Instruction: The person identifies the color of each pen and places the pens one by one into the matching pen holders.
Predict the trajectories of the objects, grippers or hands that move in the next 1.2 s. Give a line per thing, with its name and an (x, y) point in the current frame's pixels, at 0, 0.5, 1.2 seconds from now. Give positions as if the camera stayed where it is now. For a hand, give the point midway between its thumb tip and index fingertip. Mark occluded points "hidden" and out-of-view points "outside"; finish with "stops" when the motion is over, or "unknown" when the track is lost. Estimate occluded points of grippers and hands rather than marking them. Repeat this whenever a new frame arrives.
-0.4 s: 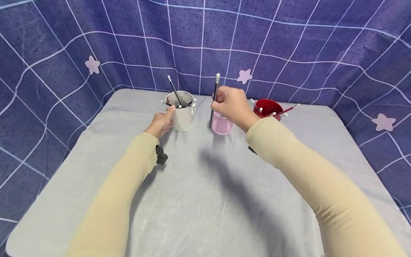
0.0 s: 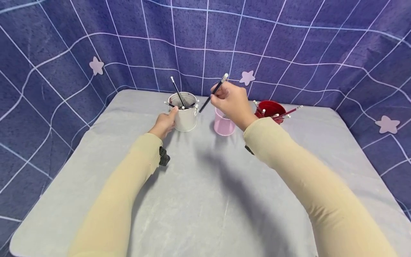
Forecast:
black pencil with white eraser: (213, 93) (196, 100) (196, 104)
right hand: (208, 94) (194, 98) (193, 102)

